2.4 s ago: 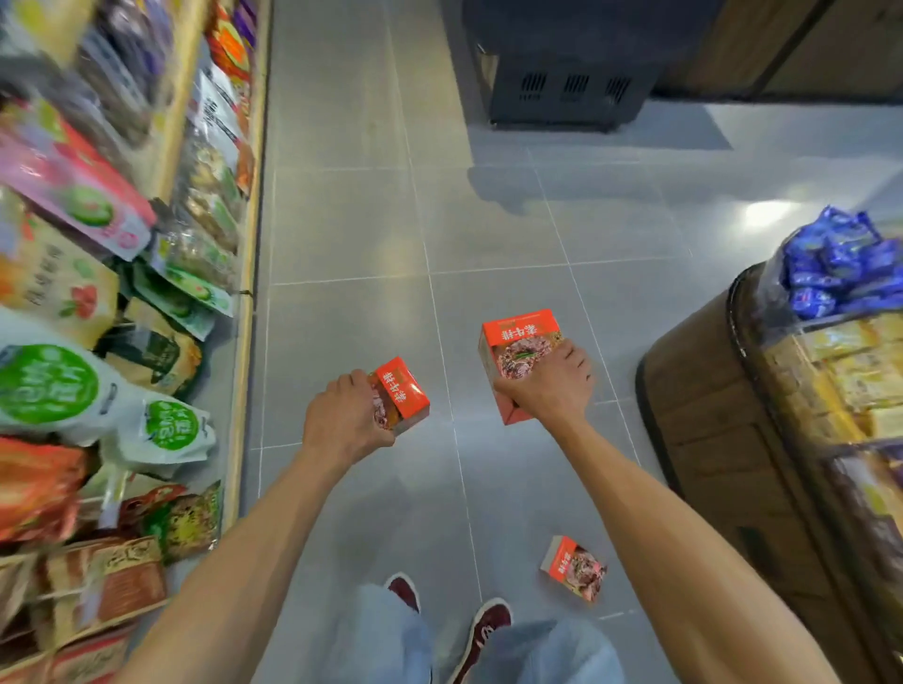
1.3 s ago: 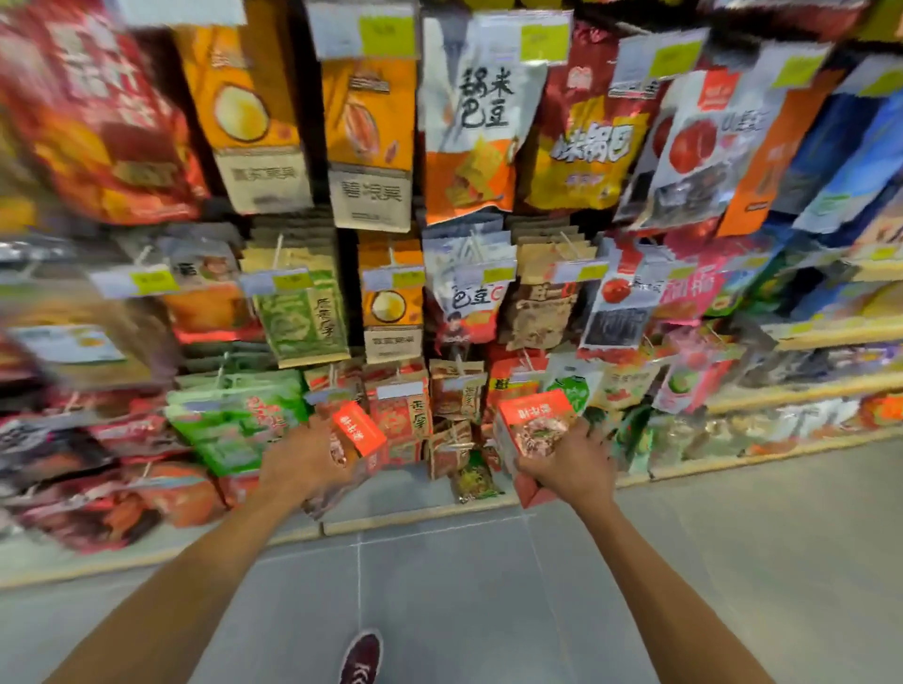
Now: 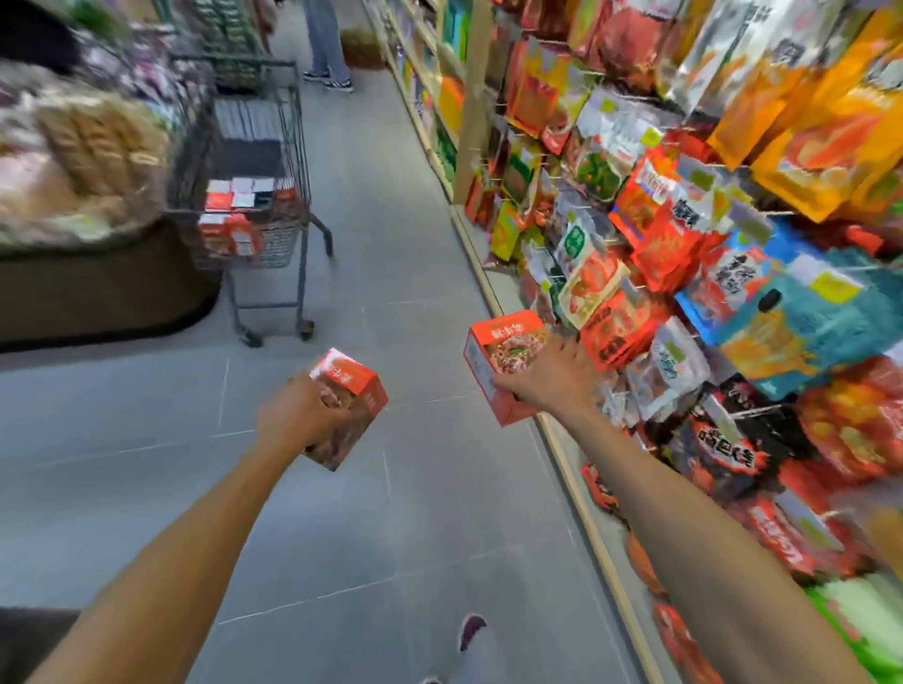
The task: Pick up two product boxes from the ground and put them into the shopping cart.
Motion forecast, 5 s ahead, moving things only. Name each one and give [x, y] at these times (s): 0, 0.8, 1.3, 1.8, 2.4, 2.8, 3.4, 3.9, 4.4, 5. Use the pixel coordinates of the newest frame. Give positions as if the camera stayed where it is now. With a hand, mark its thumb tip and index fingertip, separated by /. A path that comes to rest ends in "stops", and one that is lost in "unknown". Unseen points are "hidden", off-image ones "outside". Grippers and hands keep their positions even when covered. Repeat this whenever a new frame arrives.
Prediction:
orange food box with white end: [344, 406] [249, 272] [201, 213] [184, 150] [203, 136] [208, 150] [215, 165] [221, 171] [223, 176] [215, 163]
orange food box: [508, 364] [370, 214] [301, 166] [260, 118] [251, 116] [248, 143] [256, 172] [260, 185] stops
left hand: [360, 413]/[317, 393] [263, 269]/[222, 269] [213, 209]/[173, 211] [198, 148]/[161, 152] [215, 134]/[184, 139] [219, 145]/[191, 154] [223, 163]/[203, 168] [227, 169]/[209, 173] [228, 175]/[209, 178] [215, 165]/[206, 162]
right hand: [490, 379]/[557, 343] [355, 217]/[397, 207] [289, 168]/[330, 162] [246, 114]/[288, 121] [236, 103]/[269, 128] [236, 126]/[254, 152] [254, 158]/[260, 178] [263, 176]/[263, 189] [268, 183]/[266, 198] [228, 145]/[246, 162]

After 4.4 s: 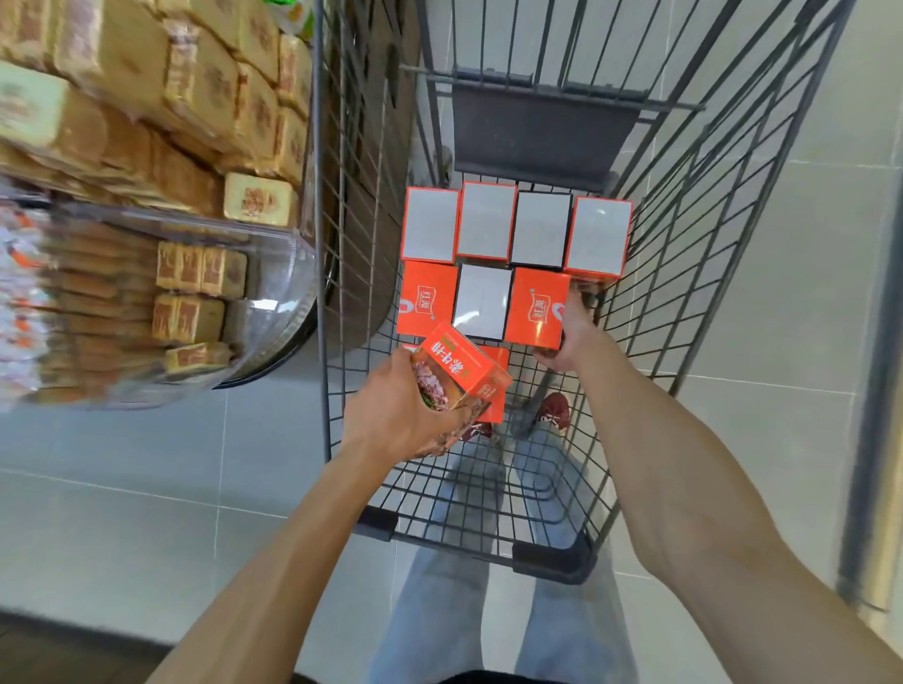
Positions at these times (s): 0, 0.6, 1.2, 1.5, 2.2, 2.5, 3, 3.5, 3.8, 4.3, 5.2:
orange food box with white end: [457, 381] [444, 380] [492, 395] [516, 431] [567, 430] [581, 414] [556, 401] [542, 392] [542, 385] [531, 380] [531, 388]
left hand: [476, 408]/[419, 362] [450, 421]/[416, 350] [456, 456]/[455, 360] [476, 491]/[479, 377] [376, 326]/[344, 276] [362, 311]/[323, 248] [364, 300]/[326, 266] [363, 299]/[330, 267] [362, 298]/[332, 271] [356, 299]/[332, 278] [448, 270]/[432, 200]
right hand: [555, 280]/[536, 315] [497, 347]/[526, 310] [500, 468]/[525, 340] [519, 511]/[554, 386] [551, 467]/[631, 403] [541, 427]/[641, 392] [518, 412]/[599, 386] [500, 398]/[576, 384] [502, 392]/[578, 378] [517, 402]/[556, 376] [599, 337]/[628, 311]

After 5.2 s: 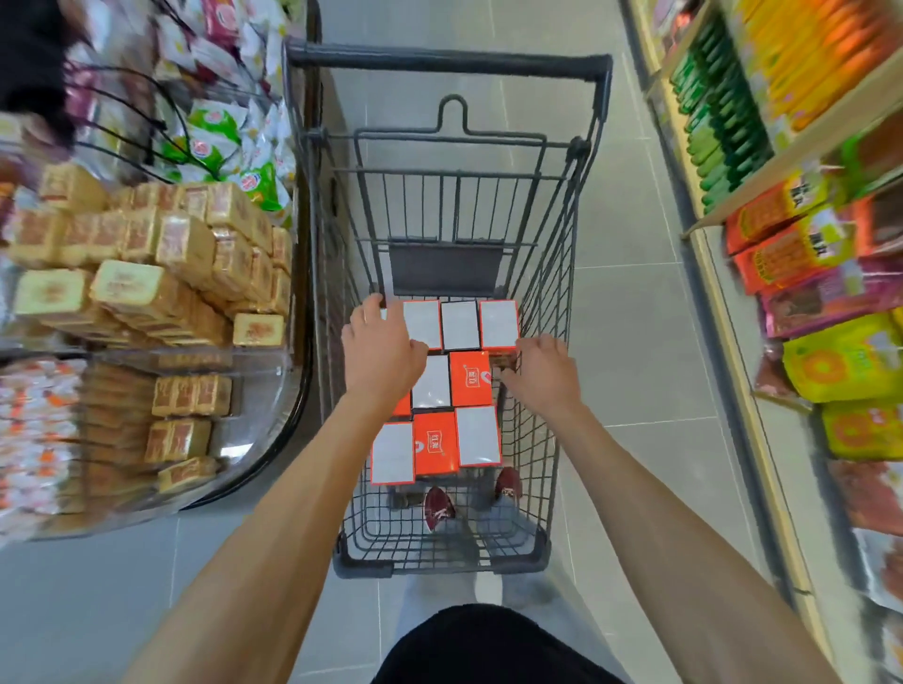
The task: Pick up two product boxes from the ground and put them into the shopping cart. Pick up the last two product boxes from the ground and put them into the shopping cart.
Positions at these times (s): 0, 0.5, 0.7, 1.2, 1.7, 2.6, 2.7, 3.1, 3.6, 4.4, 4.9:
left hand: [411, 342]/[395, 307] [595, 308]/[592, 260] [746, 348]/[750, 292] outside outside unknown
right hand: [505, 371]/[519, 355] [741, 387]/[771, 348] outside outside outside unknown

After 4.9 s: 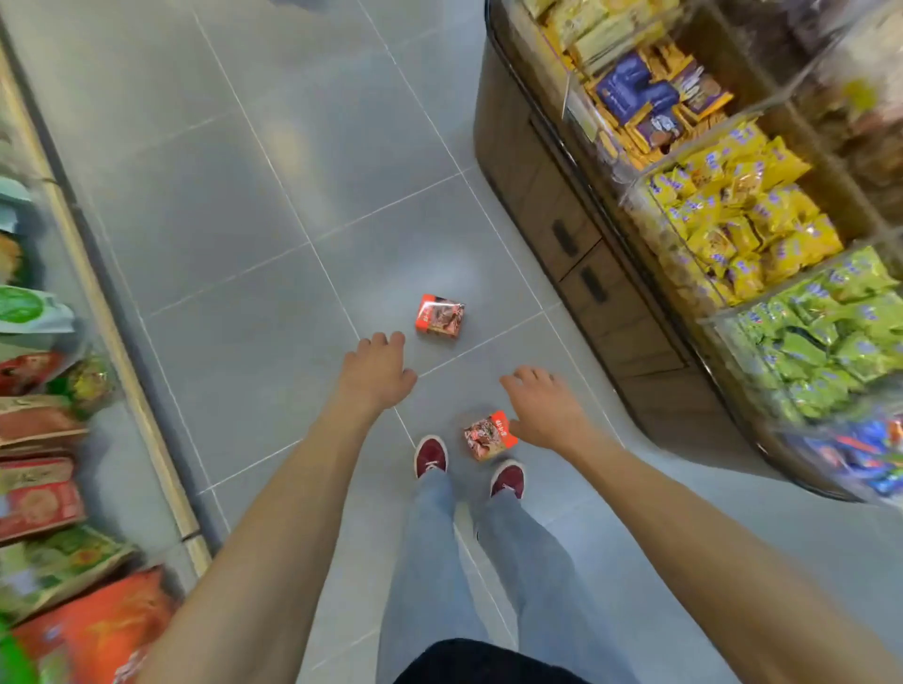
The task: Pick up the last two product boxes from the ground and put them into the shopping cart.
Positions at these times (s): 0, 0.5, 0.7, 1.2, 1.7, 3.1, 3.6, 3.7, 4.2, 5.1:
orange food box: [440, 316] [440, 316] [440, 316] [440, 316] [440, 316] [383, 310] [147, 253] [78, 250] outside outside
orange food box: [490, 436] [490, 436] [490, 436] [486, 439] [480, 434] [485, 345] [322, 238] [262, 207] outside outside
left hand: [406, 369]/[395, 342] [429, 360]/[423, 339] [434, 352]/[432, 329] [439, 342]/[444, 306] [449, 341]/[457, 293] [422, 326]/[385, 280] [179, 242]/[66, 193] [103, 240]/outside outside outside
right hand: [515, 415]/[506, 381] [498, 454]/[497, 424] [500, 444]/[494, 427] [490, 435]/[488, 431] [484, 431]/[478, 414] [469, 381]/[482, 320] [312, 300]/[307, 172] [264, 280]/[243, 128] outside outside

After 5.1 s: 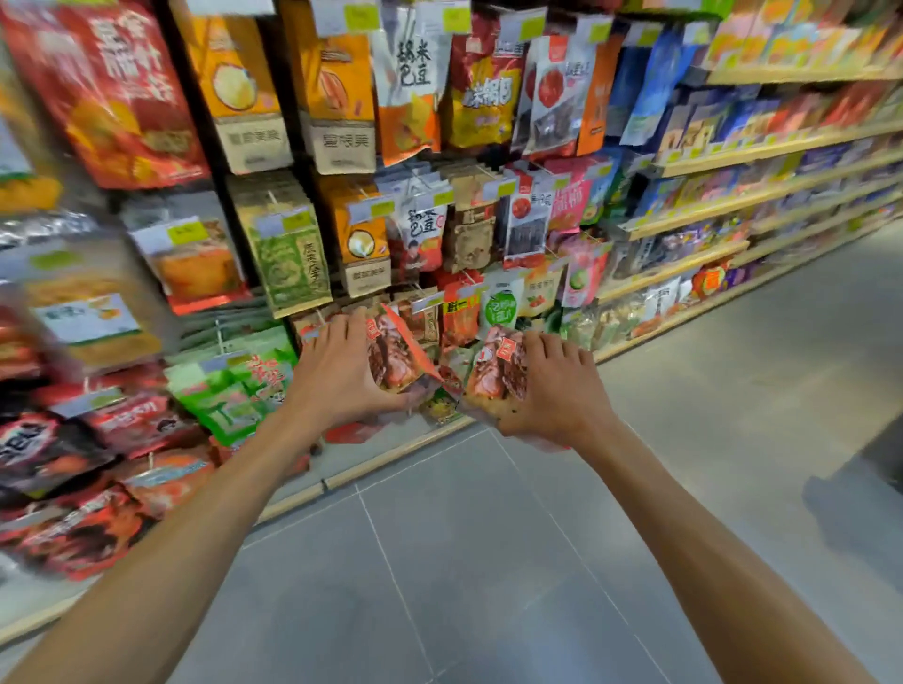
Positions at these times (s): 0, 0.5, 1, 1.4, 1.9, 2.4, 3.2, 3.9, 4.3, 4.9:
orange food box: [388, 367] outside outside hidden hidden hidden hidden hidden hidden hidden
orange food box: [505, 381] [236, 400] outside outside hidden hidden hidden hidden hidden hidden
left hand: [430, 393]/[362, 310] [76, 482]/outside outside unknown
right hand: [480, 422]/[530, 337] [187, 480]/[234, 341] outside unknown

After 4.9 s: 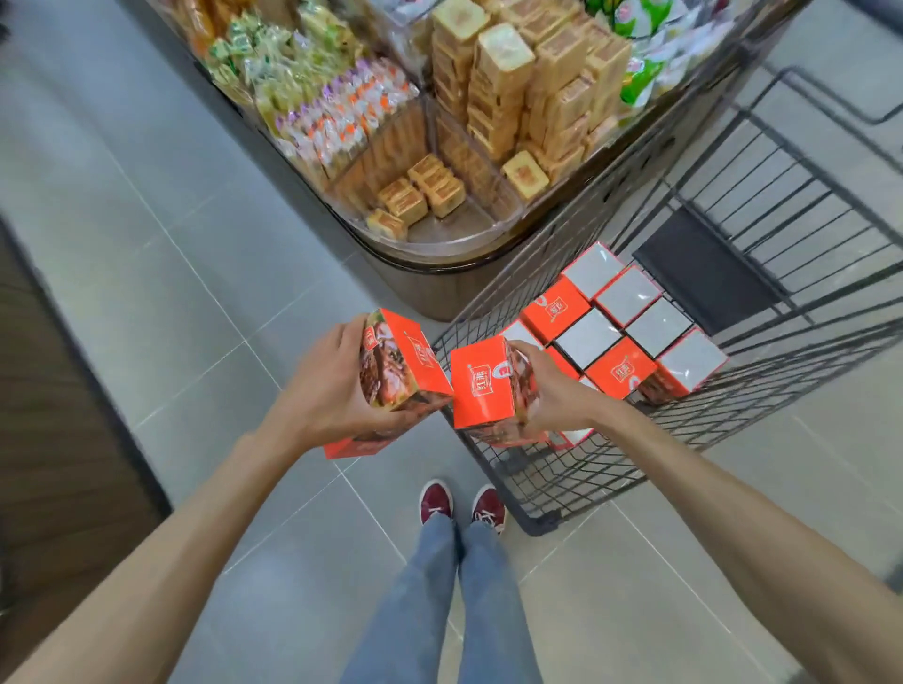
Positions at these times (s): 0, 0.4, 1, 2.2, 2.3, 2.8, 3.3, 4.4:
orange food box: [395, 375] [385, 390] [393, 401] [426, 397] [430, 398] [486, 406] [560, 422] [523, 442]
orange food box: [494, 388] [475, 394] [469, 396] hidden hidden hidden [481, 394] [481, 394]
left hand: [427, 413]/[382, 320] [406, 428]/[370, 341] [414, 437]/[380, 358] [433, 462]/[412, 334] [437, 465]/[420, 330] [462, 444]/[456, 319] [464, 347]/[447, 305] [491, 361]/[458, 310]
right hand: [512, 440]/[515, 346] [515, 431]/[483, 354] [499, 416]/[469, 365] [414, 392]/[421, 393] [413, 395]/[422, 385] [487, 409]/[520, 384] [539, 443]/[584, 410] [510, 473]/[544, 435]

